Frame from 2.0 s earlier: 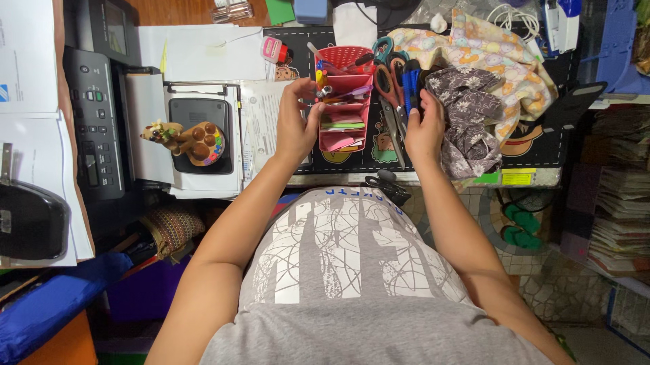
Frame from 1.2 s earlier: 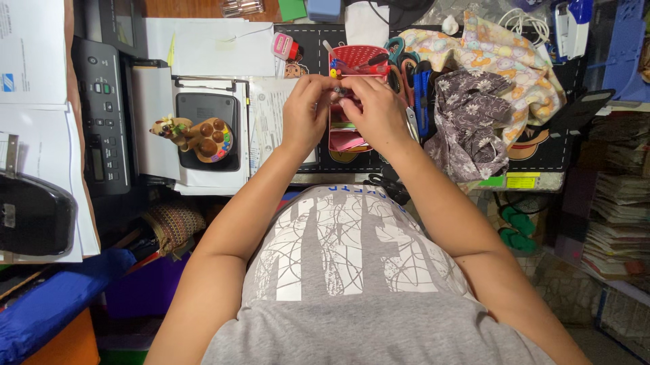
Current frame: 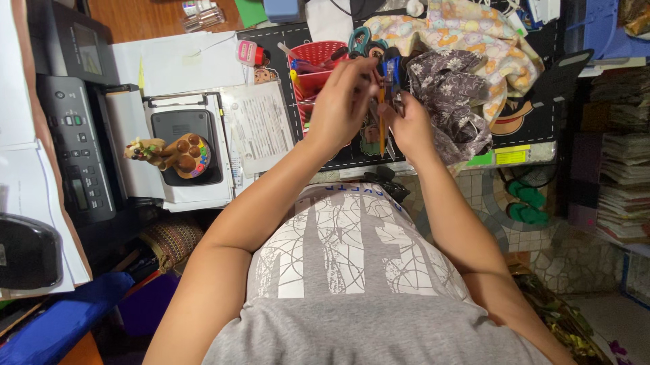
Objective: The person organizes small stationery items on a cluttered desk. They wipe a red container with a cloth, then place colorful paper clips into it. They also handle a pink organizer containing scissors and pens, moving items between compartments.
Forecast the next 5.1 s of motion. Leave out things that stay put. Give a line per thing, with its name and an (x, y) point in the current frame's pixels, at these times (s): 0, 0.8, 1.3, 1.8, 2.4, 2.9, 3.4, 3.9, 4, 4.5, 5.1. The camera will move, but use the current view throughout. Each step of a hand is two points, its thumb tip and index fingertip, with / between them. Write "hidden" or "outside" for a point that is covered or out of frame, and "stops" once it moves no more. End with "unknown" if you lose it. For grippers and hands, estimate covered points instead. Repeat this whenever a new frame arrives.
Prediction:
orange wooden pencil: (382, 127) (360, 124) (349, 123) stops
red and clear pen: (307, 67) (307, 67) (307, 67) (273, 71) (261, 42) (356, 88) (388, 83) (372, 79) (371, 81) hidden hidden
translucent white pen: (287, 52) (287, 52) (287, 52) (233, 61) (224, 57) (342, 69) (378, 112) (368, 104) (365, 110) hidden hidden
blue-capped pen: (295, 64) (295, 64) (295, 64) (295, 64) (295, 64) (295, 64) (295, 64) (293, 64) (290, 63) (281, 50) (363, 67)
yellow pens: (294, 75) (294, 75) (294, 75) (294, 75) (294, 75) (294, 75) (294, 75) (294, 75) (294, 75) (294, 75) (319, 70)
left hand: (374, 89)/(374, 64) (308, 111)/(299, 99) (288, 115)/(277, 103) (259, 75)/(236, 49) (235, 62)/(230, 49) (348, 72)/(343, 60) (379, 94)/(378, 74) (286, 76)/(284, 53) (283, 77)/(280, 53) (283, 60)/(281, 41) (324, 82)/(324, 57)
right hand: (379, 106)/(380, 94) (366, 109)/(374, 86) (357, 105)/(357, 85) (296, 82)/(293, 62) (306, 41)/(307, 30) (365, 77)/(362, 68) (379, 86)/(381, 80) (364, 82)/(372, 67) (362, 85)/(369, 68) (353, 74)/(363, 50) (370, 88)/(376, 77)

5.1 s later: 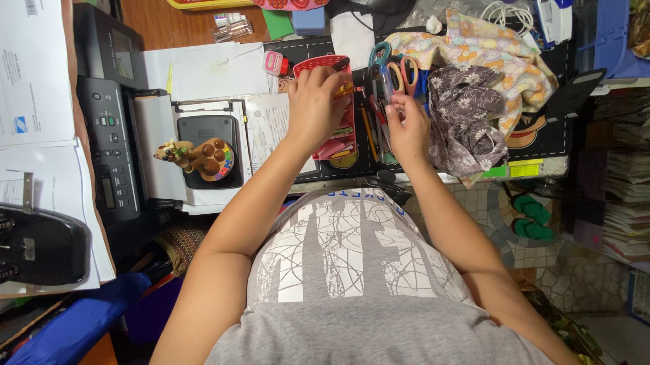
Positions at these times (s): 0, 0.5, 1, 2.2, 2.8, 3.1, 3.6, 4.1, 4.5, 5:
blue-capped pen: (387, 89) (375, 100) (375, 100) (375, 100) (375, 100) (375, 100) hidden hidden hidden hidden
yellow pens: (343, 90) (345, 96) (344, 94) (401, 105) (359, 124) stops
purple pen: (330, 105) (330, 105) (330, 105) (330, 105) (322, 99) (317, 96) (309, 90) (306, 81) (306, 82) (361, 92)
black-capped pen: (340, 65) (340, 65) (340, 65) (340, 65) (340, 65) (340, 65) (331, 65) (340, 70) (388, 65) hidden
left hand: (346, 101)/(347, 78) (347, 107)/(345, 89) (342, 99)/(341, 88) (375, 99)/(387, 84) (351, 112)/(342, 99) (343, 114)/(339, 105) (296, 80)/(295, 67) (274, 66)/(276, 53) (293, 68)/(298, 53) (341, 77)/(340, 65)
right hand: (388, 106)/(393, 97) (386, 120)/(391, 113) (351, 99)/(354, 82) (420, 90)/(429, 94) (379, 132)/(386, 128) (375, 108)/(378, 101) (340, 78)/(324, 66) (341, 70)/(341, 63) (423, 74)/(422, 68) (391, 111)/(394, 107)

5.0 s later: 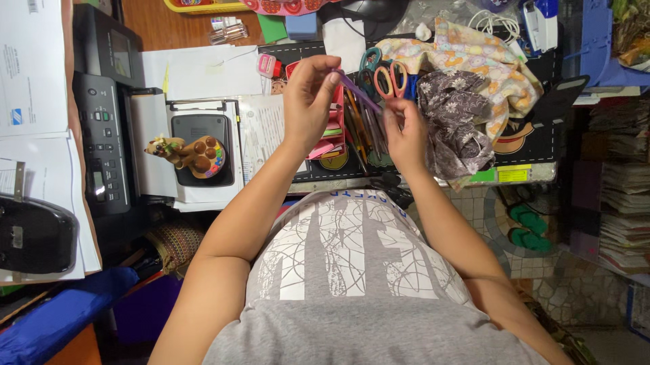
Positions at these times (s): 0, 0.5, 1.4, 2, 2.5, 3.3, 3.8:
purple pen: (357, 91) (345, 106) (346, 99) (362, 111) (361, 119) (360, 131) (360, 131)
small metal scissors: hidden hidden hidden hidden (332, 100) (350, 92) (363, 102)
left hand: (337, 74)/(337, 61) (336, 94)/(334, 89) (335, 90)/(334, 68) (316, 114)/(321, 110) (321, 92)/(324, 86) (326, 84)/(324, 62) (293, 97)/(304, 77)
right hand: (387, 110)/(389, 106) (351, 126)/(356, 116) (346, 109)/(350, 86) (365, 120)/(371, 111) (360, 111)/(363, 91) (362, 103)/(361, 97) (377, 120)/(377, 111)

